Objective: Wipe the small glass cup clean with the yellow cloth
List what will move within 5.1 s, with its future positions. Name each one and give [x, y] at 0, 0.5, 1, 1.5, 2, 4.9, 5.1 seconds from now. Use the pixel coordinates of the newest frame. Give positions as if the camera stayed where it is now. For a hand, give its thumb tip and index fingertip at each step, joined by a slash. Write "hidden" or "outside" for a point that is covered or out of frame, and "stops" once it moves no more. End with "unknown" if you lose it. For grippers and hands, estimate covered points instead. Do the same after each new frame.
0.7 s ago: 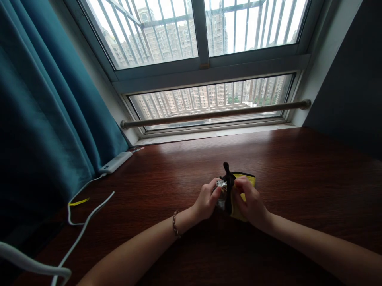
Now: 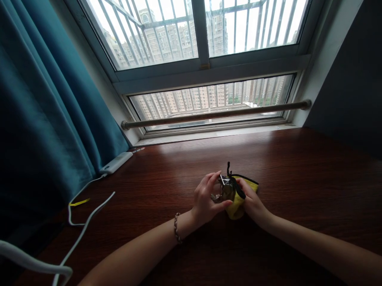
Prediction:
small glass cup: [223, 189] [223, 185] [218, 180] hidden hidden [206, 175] [207, 175]
yellow cloth with black trim: [240, 195] [236, 197] [239, 185] [235, 193] [230, 202] [260, 179] [261, 178]
left hand: [230, 202]/[220, 174] [232, 200]/[219, 172] [227, 191]/[211, 167] [231, 204]/[224, 177] [231, 205]/[228, 182] [214, 178]/[200, 168] [215, 178]/[201, 168]
right hand: [232, 187]/[231, 185] [230, 191]/[232, 183] [241, 175]/[237, 172] [219, 220]/[219, 194] [225, 209]/[232, 208] [265, 170]/[262, 170] [266, 165]/[274, 173]

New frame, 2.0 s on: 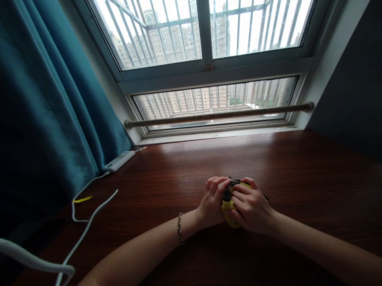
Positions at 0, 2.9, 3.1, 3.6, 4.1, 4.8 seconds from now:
yellow cloth with black trim: [233, 202] [263, 180] [263, 179] [265, 181] [264, 185] [266, 183]
left hand: [233, 205]/[230, 182] [216, 178]/[202, 168] stops
right hand: [227, 209]/[233, 208] [267, 171]/[264, 171] [268, 166]/[275, 174] [272, 173]/[273, 167] [248, 169]/[257, 159] [271, 182]/[273, 176]

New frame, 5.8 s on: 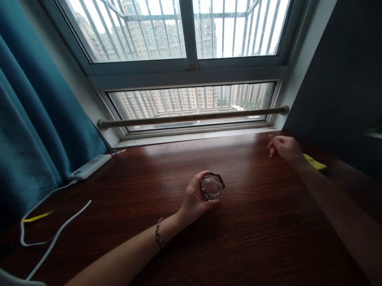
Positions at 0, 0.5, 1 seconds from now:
small glass cup: [212, 187] [223, 195] hidden
left hand: [217, 200]/[207, 173] [226, 226]/[217, 181] [226, 223]/[225, 189]
right hand: [270, 139]/[268, 148] [232, 191]/[226, 186] unknown

